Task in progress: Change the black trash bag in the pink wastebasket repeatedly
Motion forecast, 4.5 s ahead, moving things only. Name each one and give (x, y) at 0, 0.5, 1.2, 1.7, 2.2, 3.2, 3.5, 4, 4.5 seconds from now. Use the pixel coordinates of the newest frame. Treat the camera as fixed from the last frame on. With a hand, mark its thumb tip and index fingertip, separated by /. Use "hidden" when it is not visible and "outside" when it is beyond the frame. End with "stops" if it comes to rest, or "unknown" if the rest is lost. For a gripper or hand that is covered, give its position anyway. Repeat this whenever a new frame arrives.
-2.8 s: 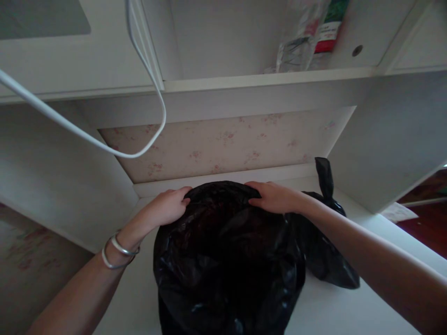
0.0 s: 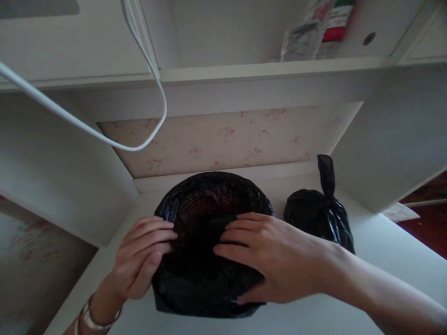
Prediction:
empty black trash bag: (211, 242) (215, 230) (218, 231) (220, 220) (227, 218) (228, 231) (237, 220) (235, 238) (236, 215)
pink plastic wastebasket: (212, 237) (215, 235) (218, 233) (221, 227) (227, 224) (230, 231) (237, 227) (235, 236) (236, 225)
left hand: (159, 258)/(174, 257) (202, 276)/(189, 283) (209, 311)/(181, 278) (215, 284)/(206, 261) (214, 277)/(219, 260) (185, 248)/(189, 262) (227, 289)/(232, 272) (194, 255)/(194, 272) (229, 285)/(231, 262)
right hand: (238, 310)/(211, 254) (241, 312)/(239, 279) (256, 312)/(240, 276) (228, 280)/(231, 272) (233, 271)/(239, 270) (259, 289)/(264, 271) (238, 289)/(246, 285) (273, 328)/(268, 291) (240, 281)/(240, 284)

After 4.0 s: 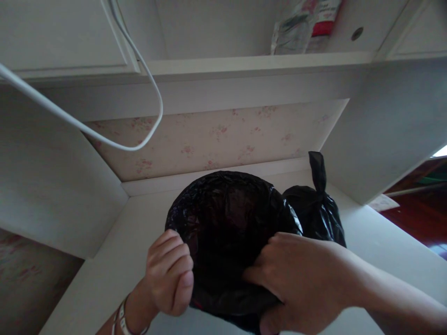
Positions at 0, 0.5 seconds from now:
empty black trash bag: (230, 242) (231, 218)
pink plastic wastebasket: (230, 240) (231, 228)
left hand: (186, 265)/(187, 283) (225, 295)/(227, 269)
right hand: outside/(266, 295) (237, 288)/(237, 290)

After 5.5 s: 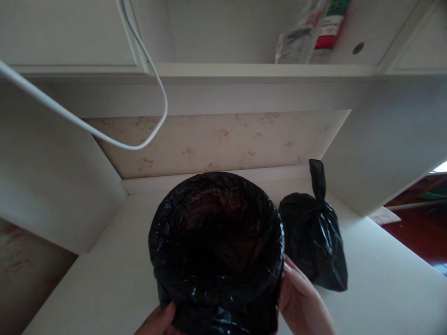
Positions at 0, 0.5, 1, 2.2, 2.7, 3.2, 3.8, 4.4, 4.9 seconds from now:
empty black trash bag: (217, 253) (224, 260) (224, 248) (218, 241) (215, 236) (215, 228) (215, 227) (198, 221) (190, 219)
right hand: (278, 263)/(275, 265) (305, 267)/(299, 244) (297, 221)/(290, 218) (250, 195)/(250, 193) (250, 171)/(249, 171) (246, 169)/(240, 164) (238, 170)/(237, 170) (261, 163)/(262, 150) (277, 239)/(265, 231)

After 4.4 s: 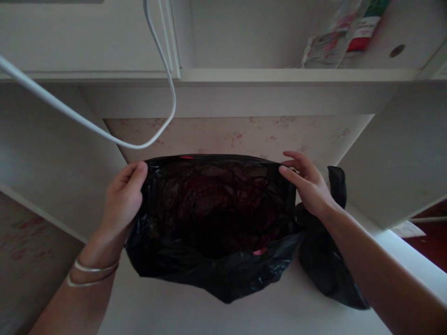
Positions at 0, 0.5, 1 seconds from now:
empty black trash bag: (217, 225) (207, 222) (207, 194)
right hand: (281, 168)/(281, 155) (299, 249)/(285, 240) (300, 166)/(292, 172)

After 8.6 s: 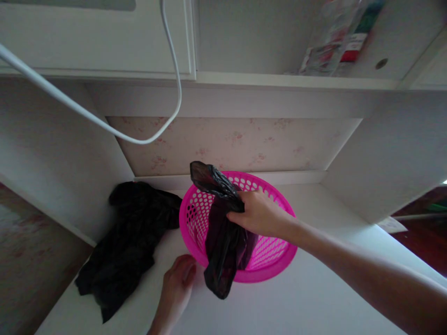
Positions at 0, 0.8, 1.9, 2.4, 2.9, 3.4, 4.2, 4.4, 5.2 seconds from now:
filled black trash bag: (227, 234) (233, 235) (234, 220) (231, 219) (242, 219) (234, 221) (242, 245) (241, 243) (237, 234)
left hand: (187, 266)/(195, 263) (227, 216)/(225, 219) (188, 199)/(186, 194) (162, 187)/(158, 187) (195, 238)/(211, 219) (187, 202)/(193, 199) unknown
right hand: (233, 214)/(233, 214) (242, 218)/(235, 205) (279, 192)/(273, 189) (290, 179)/(286, 175) (299, 203)/(291, 196) (275, 184)/(262, 172) (318, 262)/(317, 268) (315, 268)/(311, 274) (298, 213)/(299, 198)

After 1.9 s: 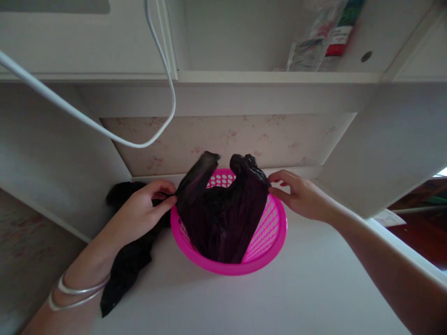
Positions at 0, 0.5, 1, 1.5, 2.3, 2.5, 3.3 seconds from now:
filled black trash bag: (223, 216) (220, 214) (224, 213) (222, 216) (230, 239) (229, 238) (226, 229)
left hand: (178, 196)/(177, 192) (152, 186)/(149, 186) (179, 233)/(194, 214) (176, 199)/(182, 196) unknown
right hand: (268, 187)/(264, 185) (277, 175)/(275, 170) (281, 197)/(269, 190) (263, 179)/(249, 168) (300, 254)/(300, 259) (300, 260)/(297, 265) (286, 208)/(289, 193)

